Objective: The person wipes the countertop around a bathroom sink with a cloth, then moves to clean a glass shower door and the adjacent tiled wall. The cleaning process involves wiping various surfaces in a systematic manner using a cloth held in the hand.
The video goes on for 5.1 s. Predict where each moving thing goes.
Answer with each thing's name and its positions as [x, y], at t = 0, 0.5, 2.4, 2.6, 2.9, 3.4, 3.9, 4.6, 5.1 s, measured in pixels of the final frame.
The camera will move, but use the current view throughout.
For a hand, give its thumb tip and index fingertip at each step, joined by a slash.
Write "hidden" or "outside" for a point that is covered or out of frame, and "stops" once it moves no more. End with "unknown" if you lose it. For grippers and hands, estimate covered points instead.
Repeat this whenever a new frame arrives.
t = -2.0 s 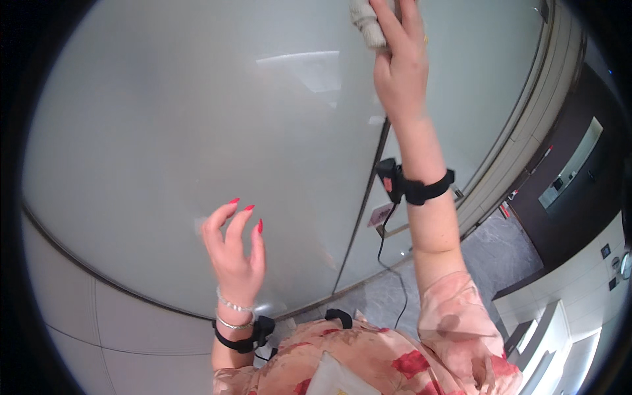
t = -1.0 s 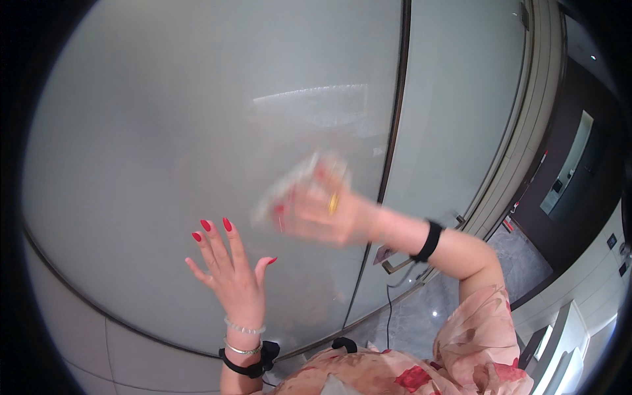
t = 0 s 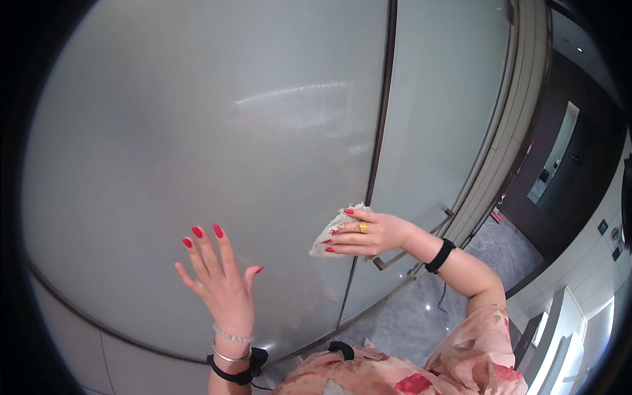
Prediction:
light gray cleaning cloth: [337, 229] outside hidden hidden hidden hidden hidden outside hidden
right hand: [349, 243]/[332, 246] outside outside outside outside outside unknown

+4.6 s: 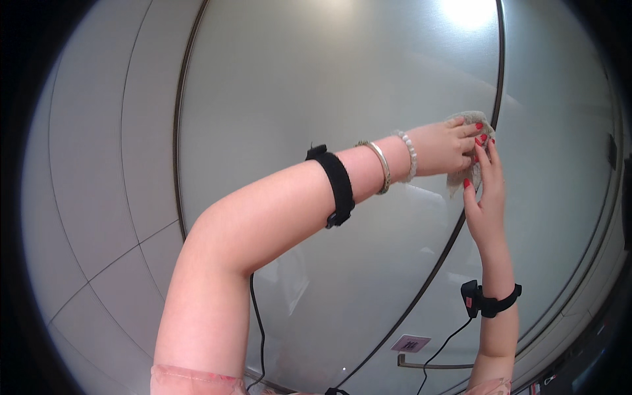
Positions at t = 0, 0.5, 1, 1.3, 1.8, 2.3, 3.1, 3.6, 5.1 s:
light gray cleaning cloth: [471, 145] [419, 52] [278, 39] [293, 94] [305, 213] [378, 173] [474, 73] [337, 247] [470, 151]
left hand: [454, 159]/[467, 157] [397, 60]/[427, 48] [267, 61]/[278, 34] [271, 128]/[289, 91] [292, 240]/[312, 204] [364, 216]/[375, 192] [254, 235]/[245, 199] [245, 231]/[239, 195] [311, 264]/[314, 235]
right hand: [475, 183]/[484, 142] [469, 181]/[474, 140] [459, 185]/[464, 143] [430, 193]/[428, 153] [383, 236]/[364, 206] [371, 217]/[365, 176] [454, 75]/[449, 58] [348, 263]/[330, 265] [452, 170]/[452, 148]

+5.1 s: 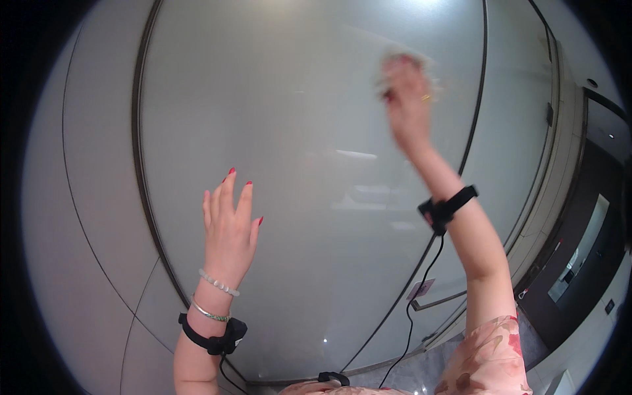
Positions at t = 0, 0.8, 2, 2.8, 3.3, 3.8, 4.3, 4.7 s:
light gray cleaning cloth: [408, 77] [407, 88] [275, 45] [256, 60] [237, 238] [272, 323] [267, 270] [195, 242]
left hand: [251, 219]/[246, 186] [253, 237]/[251, 212] [236, 219]/[222, 186] [226, 231]/[213, 204] [217, 261]/[208, 243] [234, 294]/[232, 285] [280, 294]/[264, 263] [190, 242]/[185, 232]
right hand: [391, 100]/[387, 75] [388, 106]/[382, 83] [291, 58]/[272, 41] [244, 83]/[240, 59] [230, 254]/[220, 245] [272, 319]/[263, 312] [288, 277]/[272, 263] [316, 276]/[307, 265]

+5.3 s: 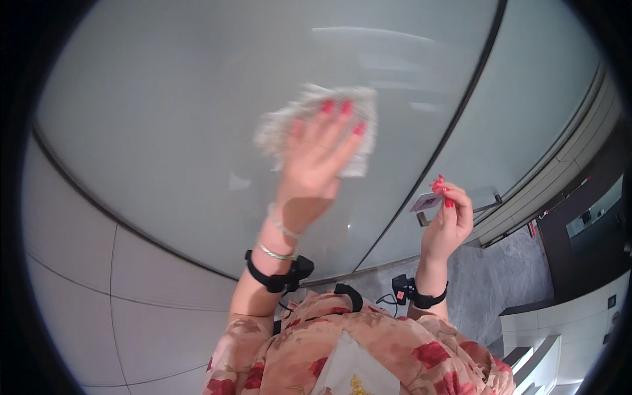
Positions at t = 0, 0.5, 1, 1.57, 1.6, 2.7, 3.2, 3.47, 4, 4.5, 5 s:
light gray cleaning cloth: [321, 128] [394, 165] [427, 66] [379, 15] [384, 12] [512, 117] [310, 201] [344, 141] [266, 213] [279, 11] [204, 129]
left hand: [336, 168]/[362, 142] [357, 143]/[381, 124] [400, 78]/[418, 62] [339, 15]/outside [345, 9]/outside [353, 219]/[358, 204] [287, 222]/[293, 214] [273, 226]/[277, 221] [242, 232]/[247, 225] [210, 225]/[199, 208] [202, 244]/[183, 227]
right hand: [447, 204]/[443, 197] [453, 208]/[450, 203] [449, 212]/[445, 210] [444, 217]/[440, 216] [442, 218]/[438, 216] [492, 124]/[514, 107] [315, 222]/[295, 217] [351, 162]/[329, 149] [275, 228]/[255, 227] [243, 69]/[216, 29] [237, 136]/[189, 136]

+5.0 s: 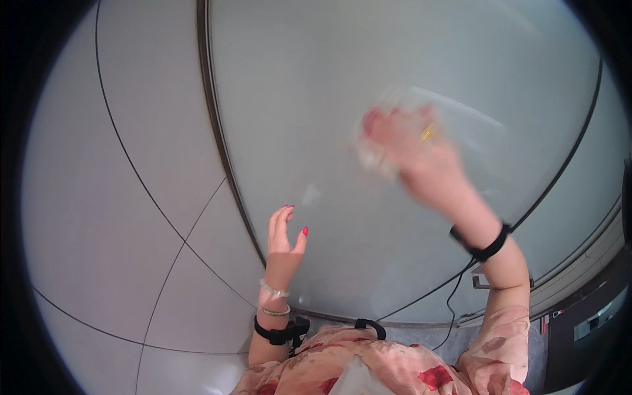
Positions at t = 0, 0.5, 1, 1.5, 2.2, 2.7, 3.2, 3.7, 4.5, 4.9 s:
light gray cleaning cloth: [390, 133] [300, 207] [328, 238] [326, 245] [222, 119] [395, 215] [260, 122] [239, 110] [254, 183] [239, 153]
left hand: [303, 230]/[293, 206] [286, 222]/[279, 202] [311, 271]/[316, 237] [309, 236]/[314, 227] [236, 130]/[215, 112] [393, 223]/[406, 214] [267, 142]/[259, 118] [245, 133]/[237, 106] [250, 176]/[244, 172] [240, 150]/[234, 149]
right hand: [411, 154]/[379, 131] [315, 222]/[299, 214] [338, 235]/[344, 224] [349, 250]/[339, 238] [386, 256]/[388, 235] [415, 258]/[410, 250] [432, 263]/[427, 257] [425, 261]/[418, 256] [416, 266]/[408, 259] [446, 276]/[440, 270]

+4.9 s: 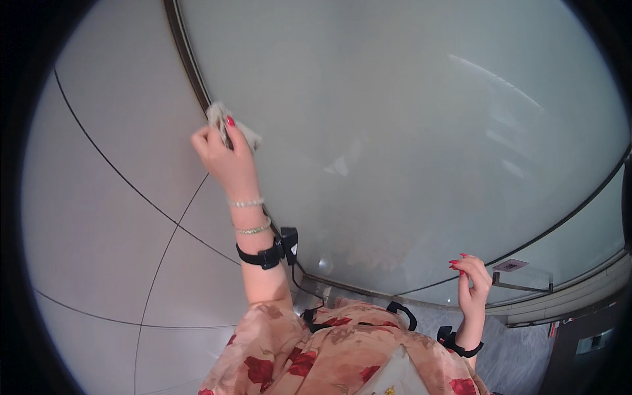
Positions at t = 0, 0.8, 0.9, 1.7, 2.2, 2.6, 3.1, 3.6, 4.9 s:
light gray cleaning cloth: [231, 128] [445, 166] [499, 203] [446, 54] [539, 212] [586, 117] [535, 185] [538, 193] [391, 64]
left hand: [231, 125]/[226, 123] [447, 185]/[456, 157] [483, 219]/[500, 197] [457, 54]/[445, 25] [527, 222]/[546, 215] [565, 127]/[587, 131] [523, 198]/[541, 196] [527, 209]/[543, 205] [373, 95]/[388, 58]
right hand: [462, 272]/[457, 266] [497, 264]/[494, 258] [504, 268]/[501, 262] [509, 278]/[508, 272] [511, 286]/[510, 281] [509, 267]/[509, 261] [500, 271]/[499, 266] [501, 276]/[500, 272] [492, 261]/[487, 259]

